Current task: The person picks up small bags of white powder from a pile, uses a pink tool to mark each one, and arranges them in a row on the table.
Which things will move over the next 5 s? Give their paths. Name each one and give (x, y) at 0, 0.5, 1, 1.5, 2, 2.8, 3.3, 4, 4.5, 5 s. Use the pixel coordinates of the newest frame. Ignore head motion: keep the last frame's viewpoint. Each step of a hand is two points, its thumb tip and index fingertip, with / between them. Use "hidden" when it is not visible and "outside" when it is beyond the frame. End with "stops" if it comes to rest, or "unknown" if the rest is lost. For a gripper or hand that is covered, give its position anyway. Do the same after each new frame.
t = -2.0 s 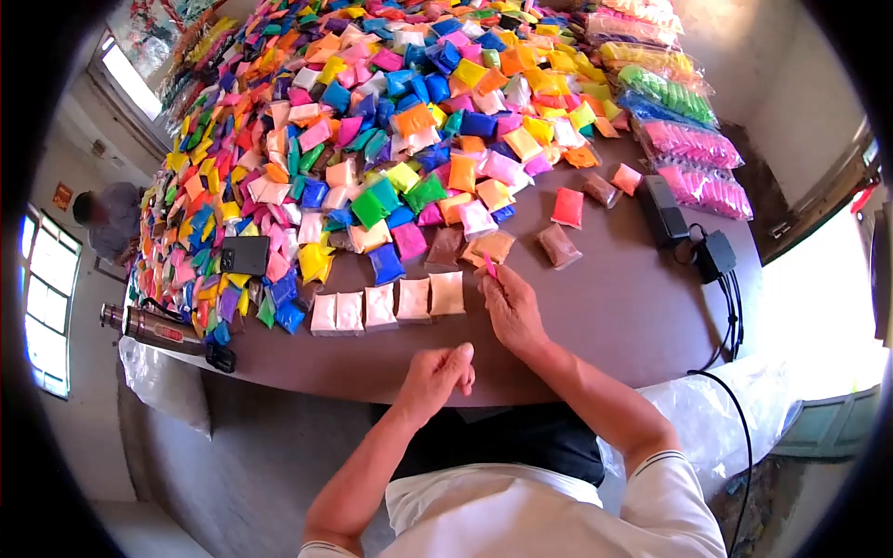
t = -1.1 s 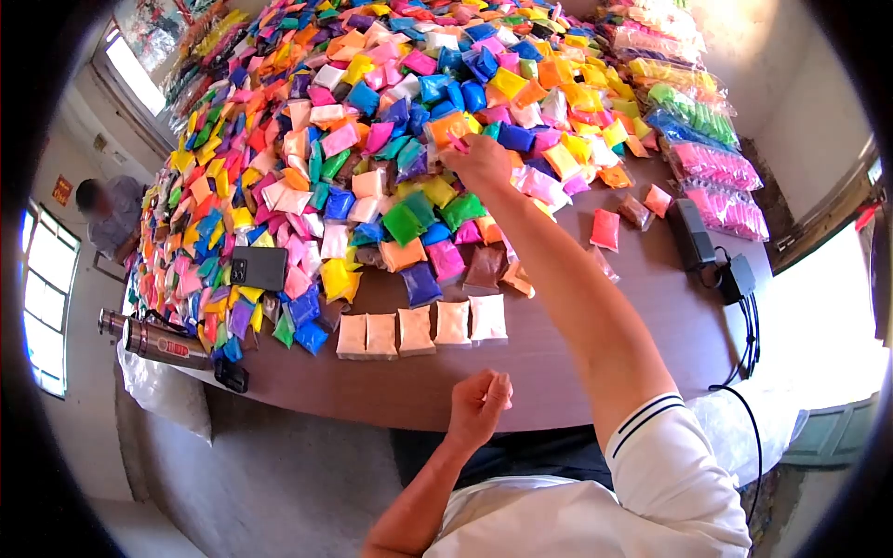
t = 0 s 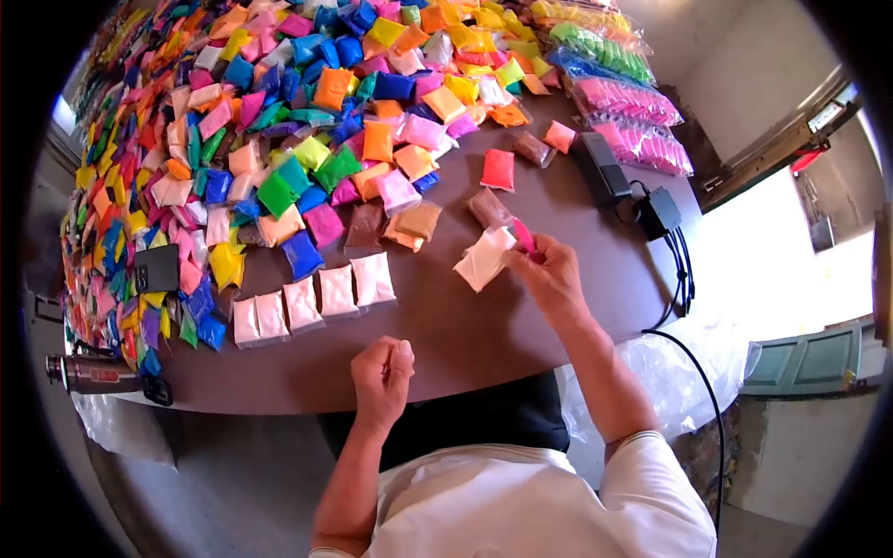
pink plastic tool: (525, 237) (506, 323) (510, 354) (483, 349) (470, 349) (482, 392) (482, 407) (479, 375) (459, 370) (444, 387)
small bag of white powder: (479, 265) (441, 325) (451, 366) (457, 366) (447, 355) (454, 389) (453, 398) (444, 378) stops
left hand: (404, 347)/(403, 365) (426, 354)/(418, 369) (449, 377)/(434, 379) (459, 383)/(444, 387) (454, 384)/(444, 383) (448, 419)/(452, 418) (454, 417)/(468, 425) (445, 395)/(459, 415) (447, 393)/(461, 415) (452, 392)/(465, 416)
right hand: (511, 255)/(512, 253) (479, 329)/(482, 333) (491, 364)/(491, 354) (473, 374)/(461, 368) (457, 366)/(453, 363) (470, 408)/(460, 402) (471, 416)/(461, 413) (497, 381)/(494, 371) (473, 369)/(482, 369) (464, 383)/(470, 379)

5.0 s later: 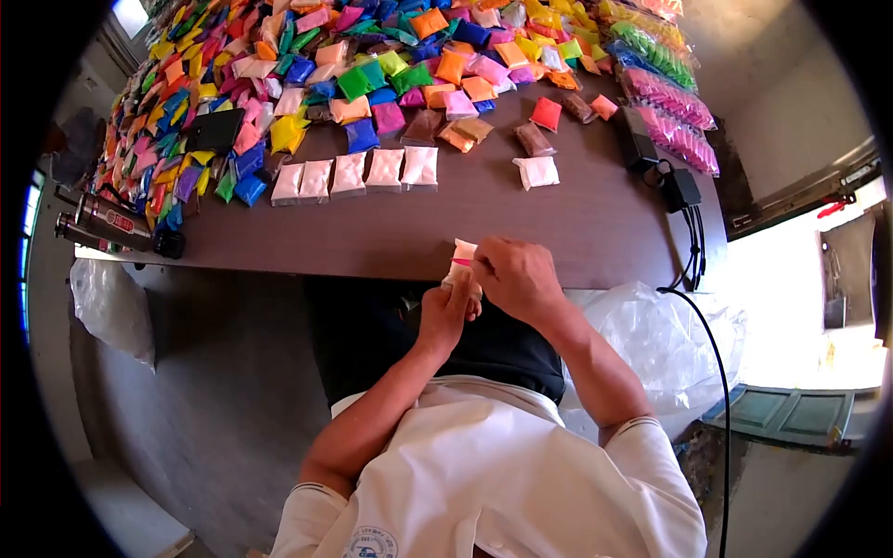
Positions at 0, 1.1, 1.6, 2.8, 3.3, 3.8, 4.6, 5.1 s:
pink plastic tool: (465, 261) (480, 245) (476, 250) (467, 265) (480, 246) (470, 249) (479, 237) (479, 255)
left hand: (469, 273)/(474, 306) (470, 270)/(472, 304) (484, 284)/(478, 306) (468, 270)/(472, 305) stops
right hand: (484, 259)/(491, 259) (499, 246)/(504, 242) (470, 257)/(493, 250) (483, 265)/(496, 270) (496, 245)/(504, 250) (489, 249)/(501, 255) (497, 239)/(508, 243) (497, 259)/(507, 262)

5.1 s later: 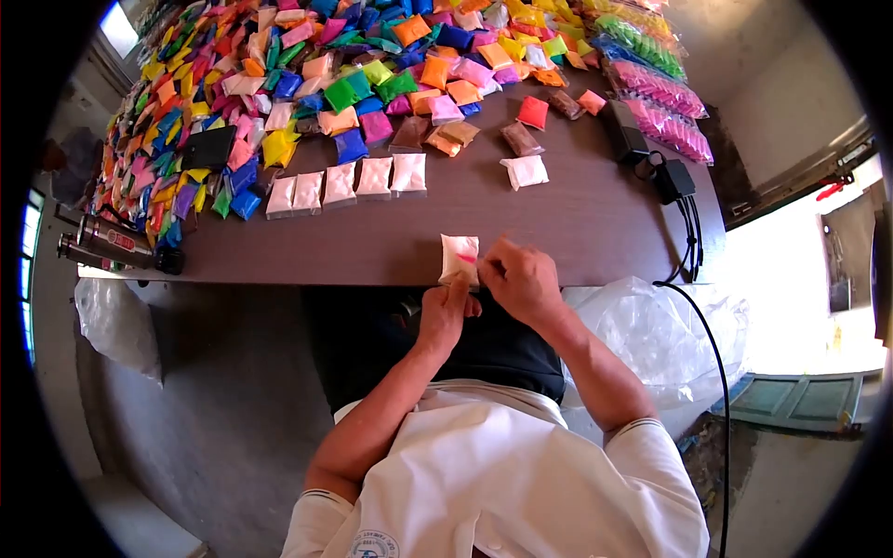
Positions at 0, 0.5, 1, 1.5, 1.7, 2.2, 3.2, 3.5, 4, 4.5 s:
pink plastic tool: (469, 258) (476, 240) (456, 251) (458, 247) (458, 258) (455, 258) (460, 266) (464, 252) (450, 257) (455, 245)
right hand: (487, 261)/(497, 263) (496, 244)/(505, 249) (472, 252)/(484, 254) (474, 249)/(486, 249) (473, 257)/(484, 253) (473, 261)/(483, 261) (476, 266)/(489, 266) (478, 251)/(490, 256) (469, 256)/(482, 260) (472, 247)/(484, 250)

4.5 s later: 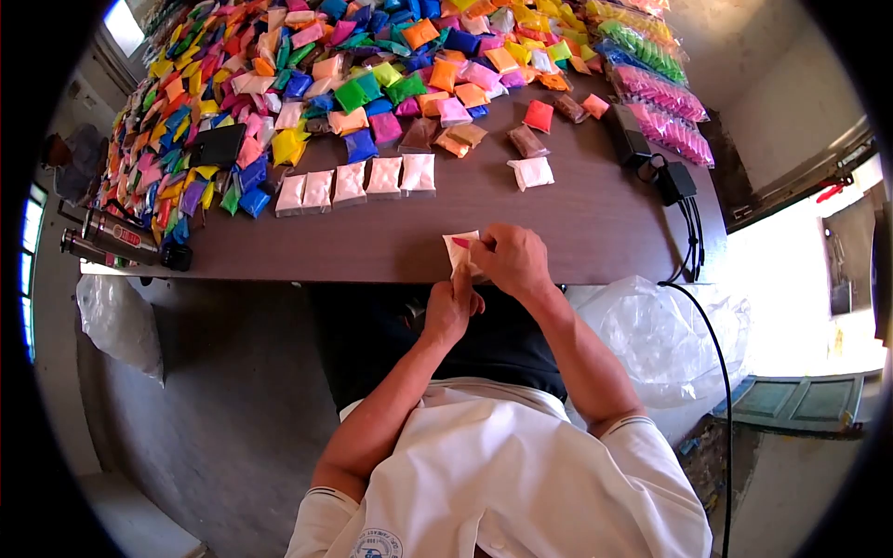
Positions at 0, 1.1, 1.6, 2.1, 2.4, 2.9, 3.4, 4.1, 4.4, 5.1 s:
pink plastic tool: (463, 243) (468, 186) (475, 161) (545, 163) (514, 205) (481, 238) (485, 237) (476, 242) (475, 241) (473, 254)
small bag of white powder: (463, 254) (460, 189) (455, 169) stops
small bag of white powder: (532, 173) (532, 173) (532, 173) (525, 174) (498, 226) (470, 258) stops
left hand: (465, 263)/(481, 293) (468, 268)/(460, 309) (467, 267)/(463, 302) (468, 271)/(465, 303) (467, 271)/(464, 299) (464, 270)/(466, 306) (472, 266)/(473, 303) (465, 271)/(465, 307) (466, 266)/(467, 303) (472, 263)/(483, 291)
right hand: (481, 245)/(492, 249) (472, 191)/(475, 186) (479, 170)/(480, 168) (540, 168)/(547, 171) (509, 221)/(515, 211) (481, 256)/(483, 234) (503, 246)/(506, 247) (495, 249)/(501, 251) (493, 249)/(501, 251) (492, 256)/(501, 259)

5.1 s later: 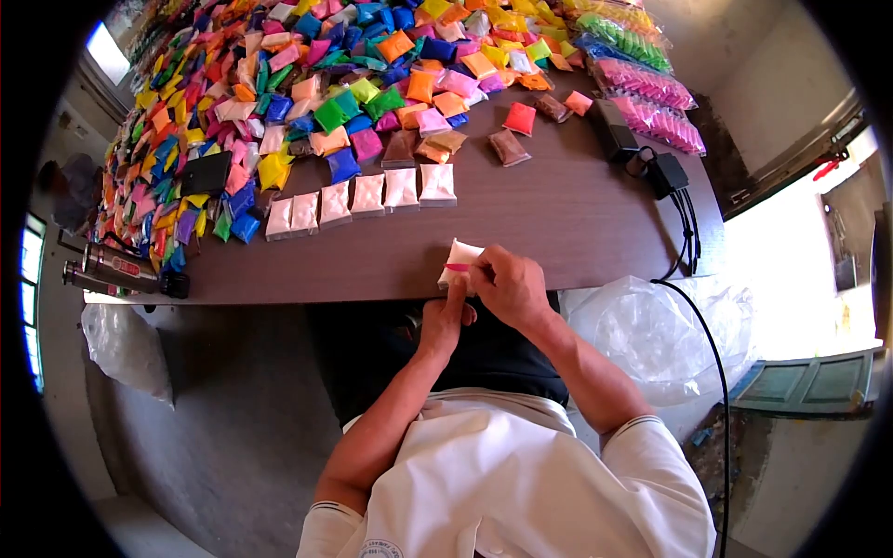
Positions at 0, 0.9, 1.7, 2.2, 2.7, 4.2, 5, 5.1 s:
pink plastic tool: (459, 266) (455, 256) (454, 240) (471, 235) (477, 223) (464, 262) (450, 262) (452, 257)
left hand: (459, 275)/(473, 302) (459, 278)/(467, 320) (461, 278)/(466, 323) (462, 280)/(468, 323) (469, 302)/(462, 338) (464, 272)/(470, 304) (465, 278)/(474, 307) (464, 277)/(471, 313)
right hand: (478, 267)/(488, 270) (476, 253)/(484, 253) (476, 239)/(481, 238) (469, 245)/(472, 233) (467, 240)/(475, 242) (483, 260)/(496, 262) (469, 261)/(483, 263) (471, 255)/(483, 257)

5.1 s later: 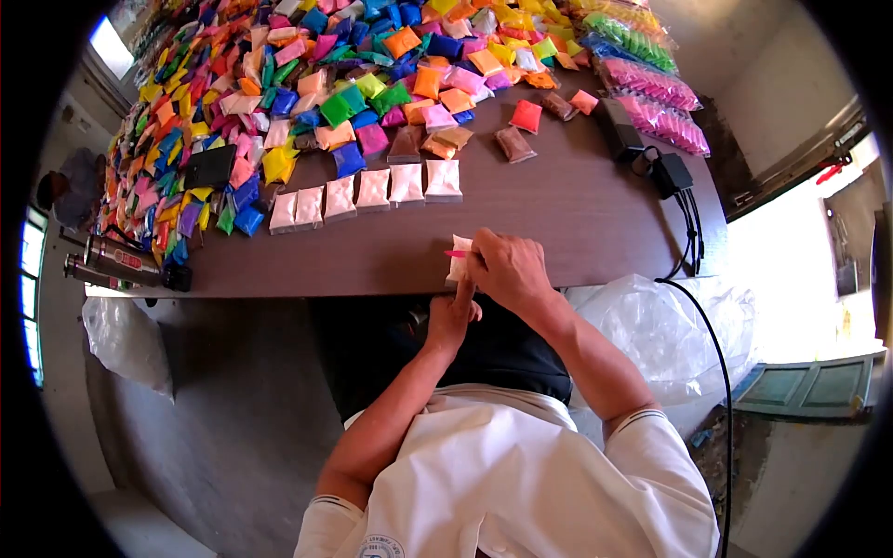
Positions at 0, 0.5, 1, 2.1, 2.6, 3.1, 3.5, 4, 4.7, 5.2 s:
pink plastic tool: (458, 252) (474, 228) (475, 247) (481, 237) (496, 167) (485, 155) (497, 131) (500, 52) (466, 22) (503, 18)
small bag of white powder: (462, 259) (467, 261) (467, 260) (471, 254) (484, 188) (478, 175) stops
small bag of pale peach powder: (459, 27) (459, 27) (459, 27) (459, 27) (459, 27) (459, 27) (459, 27) (459, 27) (453, 25) (488, 23)
left hand: (469, 272)/(475, 310) (471, 270)/(471, 312) (471, 269)/(478, 304) (472, 273)/(479, 298) (471, 272)/(473, 306) (471, 274)/(472, 305) (470, 276)/(469, 306) (476, 288)/(470, 308) (477, 296)/(472, 285) (475, 298)/(472, 294)
right hand: (476, 251)/(489, 253) (491, 235)/(497, 235) (493, 248)/(503, 250) (485, 250)/(486, 230) (496, 184)/(504, 169) (488, 169)/(499, 164) (496, 140)/(502, 142) (492, 56)/(499, 68) (458, 27)/(468, 30) (496, 25)/(505, 31)

